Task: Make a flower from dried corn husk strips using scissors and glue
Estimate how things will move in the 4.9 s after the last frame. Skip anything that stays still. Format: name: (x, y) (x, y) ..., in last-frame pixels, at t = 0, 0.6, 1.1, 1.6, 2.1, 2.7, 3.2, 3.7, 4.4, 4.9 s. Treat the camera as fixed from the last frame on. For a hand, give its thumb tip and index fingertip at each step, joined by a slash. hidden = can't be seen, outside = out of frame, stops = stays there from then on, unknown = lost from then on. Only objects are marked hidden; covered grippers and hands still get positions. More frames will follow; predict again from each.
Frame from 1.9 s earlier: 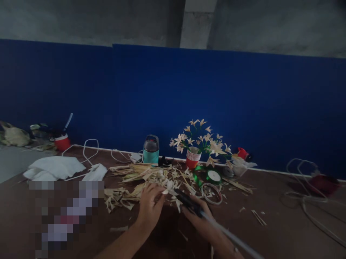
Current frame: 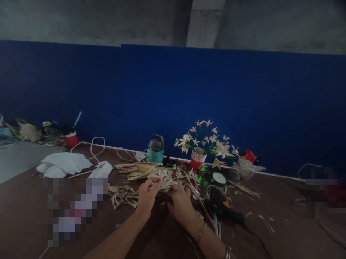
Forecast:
corn husk flower: (165, 181) (168, 183) (168, 186) (168, 187) (169, 187) (169, 184) (170, 187) (169, 191) (170, 196) (171, 196)
left hand: (161, 182)/(161, 182) (165, 187)/(167, 188) (166, 190)/(168, 192) (167, 190)/(170, 193) (167, 191)/(170, 194) (165, 187)/(167, 189) (170, 192)/(169, 189) (168, 193)/(169, 196) (171, 197)/(172, 204) (170, 195)/(169, 205)
right hand: (169, 201)/(167, 201) (172, 186)/(174, 187) (172, 188)/(171, 189) (173, 188)/(172, 189) (174, 188)/(171, 189) (179, 184)/(178, 183) (175, 189)/(176, 196) (175, 193)/(174, 199) (174, 193)/(173, 195) (175, 190)/(176, 194)

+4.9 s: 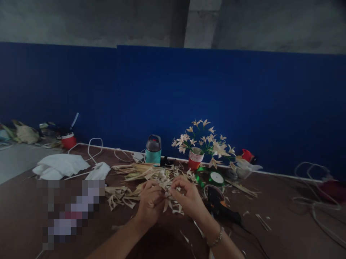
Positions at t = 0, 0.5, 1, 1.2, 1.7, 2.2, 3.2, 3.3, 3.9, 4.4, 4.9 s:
corn husk flower: (167, 196) (166, 194) (163, 188) (161, 189) (170, 187) (169, 190) (170, 194) (169, 193) (170, 194) (175, 205) (168, 192)
black-handled scissors: hidden hidden hidden hidden hidden hidden hidden (199, 198) (193, 198) (187, 213) (183, 204)
left hand: (166, 195)/(166, 205) (166, 193)/(165, 202) (159, 188)/(161, 194) (160, 190)/(161, 194) (171, 195)/(170, 195) (166, 195)/(166, 196) (174, 201)/(168, 201) (173, 201)/(167, 200) (171, 196)/(169, 199) (179, 207)/(176, 207) (163, 190)/(165, 192)
right hand: (171, 190)/(172, 193) (172, 193)/(173, 197) (172, 194)/(170, 192) (169, 201)/(164, 195) (175, 185)/(174, 186) (174, 186)/(174, 189) (203, 217)/(196, 212) (201, 214)/(194, 208) (195, 206)/(197, 204) (181, 214)/(178, 198) (184, 215)/(182, 209)

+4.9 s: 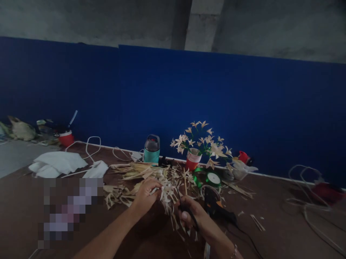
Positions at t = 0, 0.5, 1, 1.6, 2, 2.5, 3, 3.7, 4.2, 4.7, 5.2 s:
black-handled scissors: (181, 204) (180, 205) (181, 208) (182, 208) (181, 208) (183, 209) stops
right hand: (181, 214)/(179, 208) (181, 219)/(179, 211) (181, 219)/(178, 213) (180, 218)/(178, 213) (180, 219)/(178, 213) (181, 221)/(179, 215) (183, 222)/(181, 218) (183, 222)/(182, 218) (183, 221)/(183, 219) (183, 223)/(183, 219) (183, 223)/(184, 222)

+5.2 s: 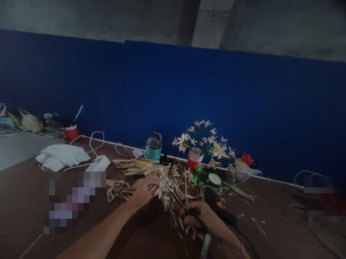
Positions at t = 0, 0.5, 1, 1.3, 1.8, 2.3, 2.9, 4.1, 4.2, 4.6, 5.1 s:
corn husk flower: (163, 190) (163, 190) (163, 190) (163, 190) (163, 192) (163, 193) (163, 191) (172, 201) stops
black-handled scissors: (184, 208) (184, 209) (185, 209) (185, 209) (185, 210) (185, 210) (186, 208) (181, 221) stops
left hand: (162, 188)/(160, 190) (161, 188)/(160, 191) (161, 189)/(160, 191) (161, 189)/(159, 191) (163, 192)/(162, 194) (163, 192)/(161, 194) (163, 191)/(160, 193) (173, 200)/(170, 205) (173, 202)/(172, 202) (173, 204)/(171, 204) (174, 203)/(170, 209)
right hand: (181, 220)/(182, 220) (181, 221)/(183, 220) (182, 223)/(183, 220) (182, 222)/(183, 220) (183, 224)/(184, 222) (183, 225)/(184, 223) (184, 223)/(185, 220) (172, 204)/(175, 212) (173, 203)/(175, 212) (175, 207)/(177, 213) (176, 205)/(179, 211)

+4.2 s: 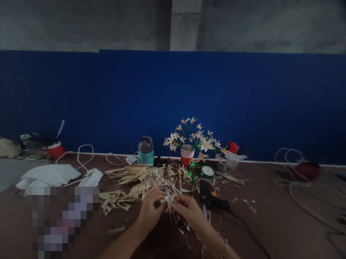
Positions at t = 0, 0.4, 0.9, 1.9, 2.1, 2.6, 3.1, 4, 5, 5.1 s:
corn husk flower: (169, 201) (169, 202) (169, 203) (174, 213) (173, 212) (167, 205) (167, 202) (171, 205) (168, 200) (168, 201)
left hand: (169, 201)/(169, 202) (169, 203)/(168, 203) (170, 202)/(168, 209) (176, 213)/(172, 217) (175, 211)/(170, 217) (167, 199)/(165, 205) (170, 201)/(166, 206) (173, 205)/(169, 209) (167, 198)/(168, 203) (166, 199)/(168, 203)
right hand: (170, 202)/(173, 210) (172, 205)/(174, 211) (173, 203)/(176, 209) (177, 210)/(176, 212) (175, 206)/(176, 213) (168, 207)/(171, 213) (167, 204)/(171, 211) (174, 198)/(177, 204) stops

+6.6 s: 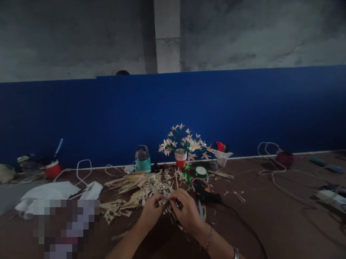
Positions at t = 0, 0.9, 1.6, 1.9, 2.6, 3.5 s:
corn husk flower: (167, 199) (169, 199) (170, 198) (167, 197) (154, 186) (171, 197)
left hand: (168, 202)/(167, 204) (168, 202)/(170, 202) (166, 200)/(168, 202) (163, 197)/(164, 200) (152, 189)/(152, 189) (169, 202)/(169, 204)
right hand: (173, 201)/(168, 202) (171, 194)/(174, 201) (173, 195)/(171, 196) (168, 213)/(167, 212) (172, 219)/(170, 224) (172, 198)/(174, 206)

